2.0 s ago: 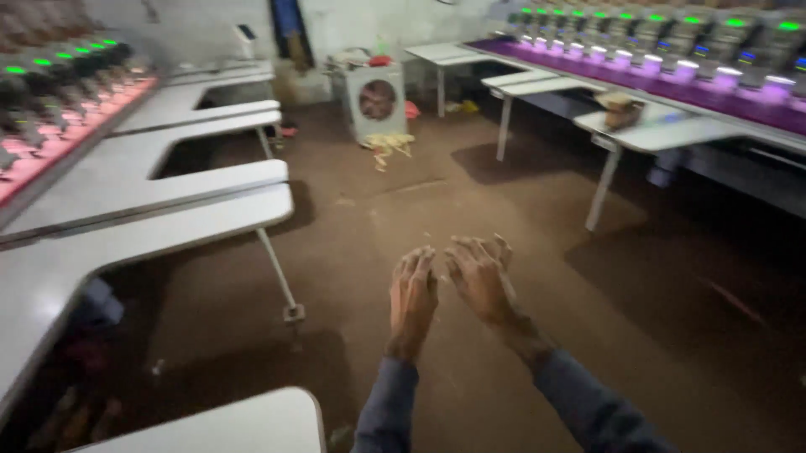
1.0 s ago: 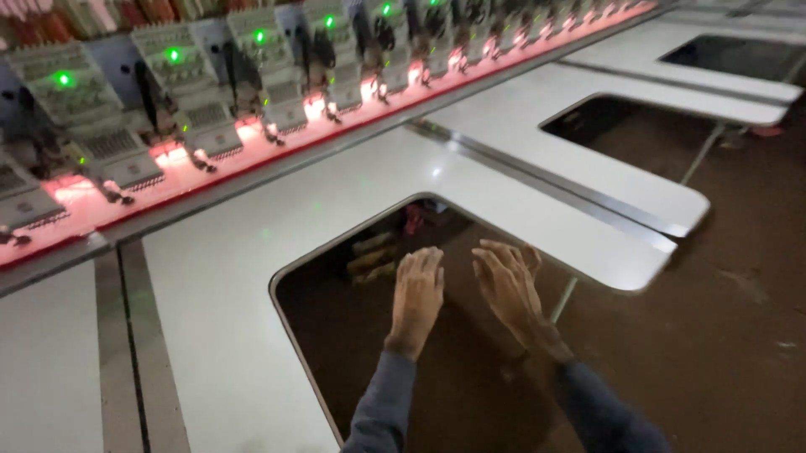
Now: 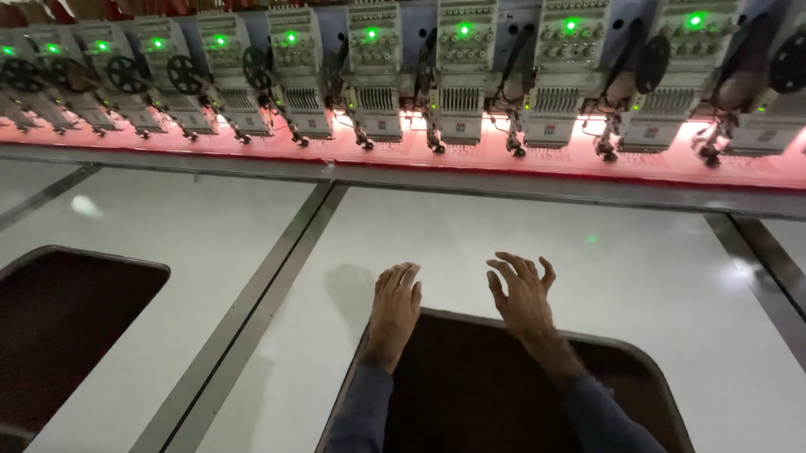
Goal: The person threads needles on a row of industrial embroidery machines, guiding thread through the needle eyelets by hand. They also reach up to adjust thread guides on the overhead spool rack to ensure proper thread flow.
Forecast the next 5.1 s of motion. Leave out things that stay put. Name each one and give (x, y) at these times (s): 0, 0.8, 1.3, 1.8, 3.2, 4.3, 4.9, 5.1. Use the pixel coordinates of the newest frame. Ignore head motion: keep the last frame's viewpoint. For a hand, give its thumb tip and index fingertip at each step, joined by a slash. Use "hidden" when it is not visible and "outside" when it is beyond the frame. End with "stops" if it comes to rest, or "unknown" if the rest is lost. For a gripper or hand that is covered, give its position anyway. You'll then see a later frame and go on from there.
left hand: (418, 282)/(418, 267) (400, 199)/(400, 191) (400, 179)/(402, 173) (440, 173)/(440, 169) (452, 161)/(452, 159) (449, 166)/(449, 167) (457, 155)/(457, 153) (459, 155)/(458, 154)
right hand: (488, 274)/(488, 265) (440, 194)/(440, 189) (433, 182)/(432, 176) (455, 182)/(454, 176) (450, 164)/(446, 163) (470, 175)/(470, 176) (460, 172)/(461, 175) (466, 166)/(466, 166)

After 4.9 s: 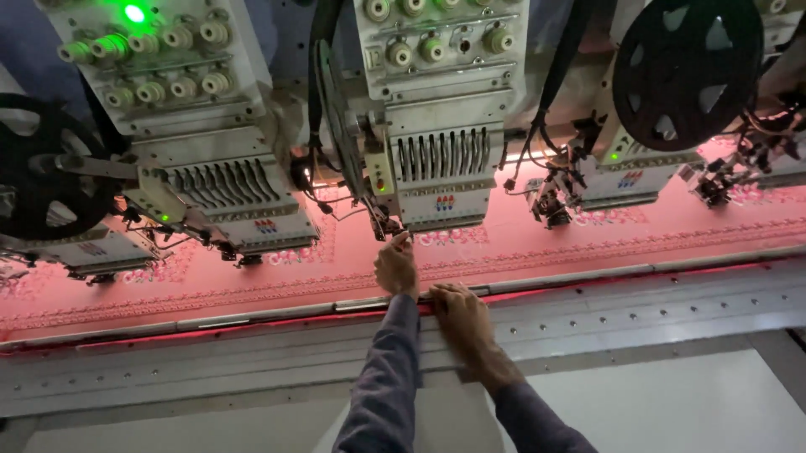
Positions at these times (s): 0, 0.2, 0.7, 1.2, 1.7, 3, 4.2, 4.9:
thin embroidery thread: (409, 237) (408, 235) (421, 249) (429, 251) hidden hidden hidden hidden
left hand: (410, 242)/(410, 236) (413, 238)/(411, 234) (419, 244)/(417, 241) (431, 256)/(434, 252) (459, 260)/(461, 260) (559, 226)/(555, 221) (570, 253)/(571, 249) (577, 259)/(581, 250)
right hand: (431, 295)/(433, 292) (437, 269)/(435, 267) (423, 251)/(425, 248) (434, 245)/(434, 247) (469, 242)/(469, 240) (572, 233)/(573, 227) (589, 231)/(583, 227) (605, 249)/(603, 241)

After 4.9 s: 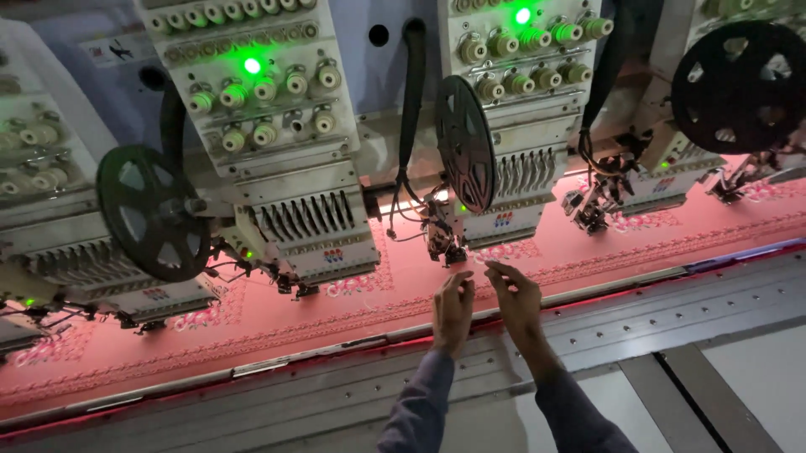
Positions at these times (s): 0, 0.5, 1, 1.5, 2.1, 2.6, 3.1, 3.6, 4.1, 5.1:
left hand: (469, 285)/(472, 276) (466, 377)/(473, 374) outside unknown
right hand: (490, 274)/(489, 266) (475, 370)/(471, 360) outside unknown

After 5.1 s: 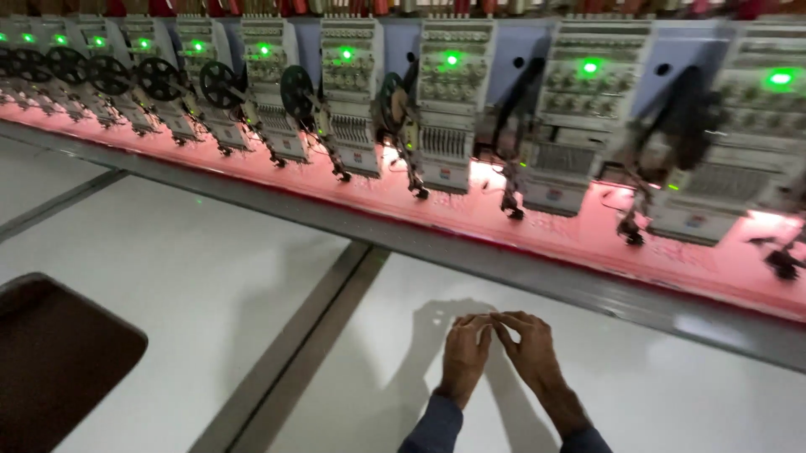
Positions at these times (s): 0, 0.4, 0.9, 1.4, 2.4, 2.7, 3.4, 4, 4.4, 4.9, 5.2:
left hand: (490, 324)/(498, 318) (441, 249)/(444, 244) (421, 203)/(422, 202) (429, 198)/(431, 195) (424, 198)/(426, 197) (423, 191)/(425, 191) (421, 196)/(425, 197) (473, 223)/(472, 226) (464, 202)/(465, 202) (443, 197)/(444, 195) (438, 209)/(436, 211)
right hand: (495, 325)/(490, 316) (454, 254)/(450, 249) (439, 205)/(439, 204) (435, 204)/(435, 203) (425, 191)/(426, 195) (427, 183)/(428, 187) (431, 195)/(431, 190) (482, 226)/(482, 226) (475, 220)/(477, 223) (451, 208)/(451, 212) (442, 213)/(442, 213)

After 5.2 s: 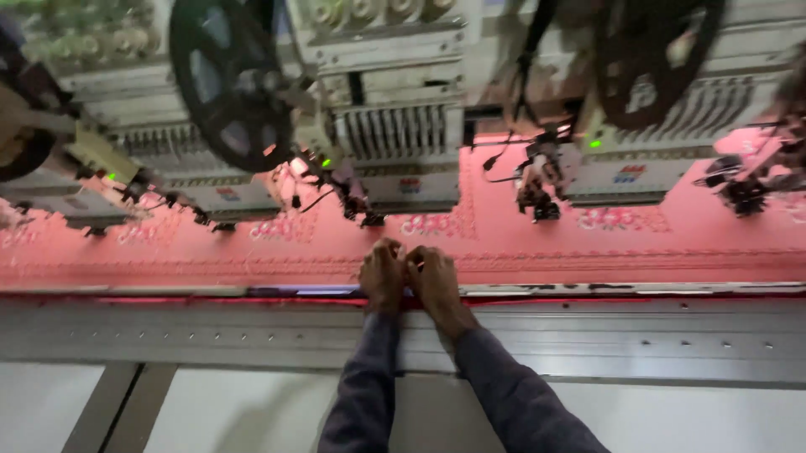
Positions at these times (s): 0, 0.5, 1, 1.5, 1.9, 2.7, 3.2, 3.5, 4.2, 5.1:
thin embroidery thread: hidden hidden hidden hidden (578, 225) (574, 227) (601, 243) (614, 251) (587, 221) hidden
left hand: (397, 250)/(394, 253) (443, 256)/(441, 262) (519, 276)/(516, 279) (547, 268)/(545, 269) (576, 227)/(576, 223) (575, 239)/(578, 236) (615, 268)/(621, 265) (634, 293)/(646, 291) (597, 269)/(605, 264) outside
right hand: (408, 261)/(408, 258) (453, 262)/(453, 262) (524, 275)/(524, 273) (577, 274)/(579, 272) (597, 261)/(595, 260) (596, 239)/(594, 240) (599, 237)/(595, 241) (610, 232)/(609, 247) (603, 232)/(589, 223) outside

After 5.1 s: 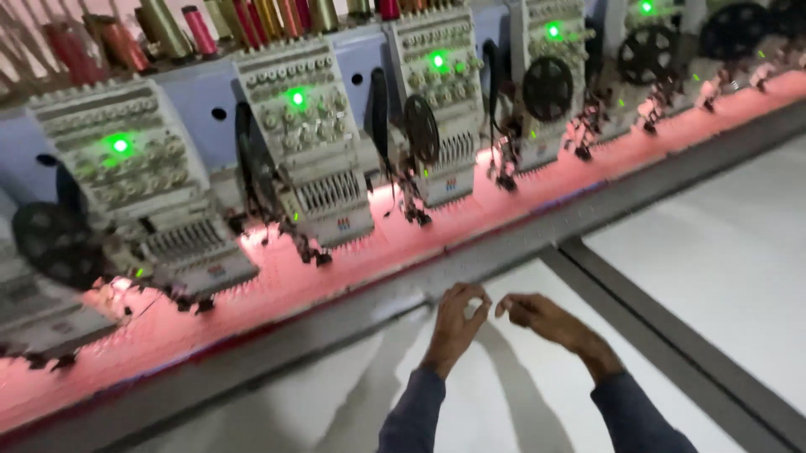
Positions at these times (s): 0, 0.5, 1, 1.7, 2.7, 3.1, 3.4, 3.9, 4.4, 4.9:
left hand: (487, 303)/(489, 302) outside unknown
right hand: (502, 299)/(508, 322) outside unknown

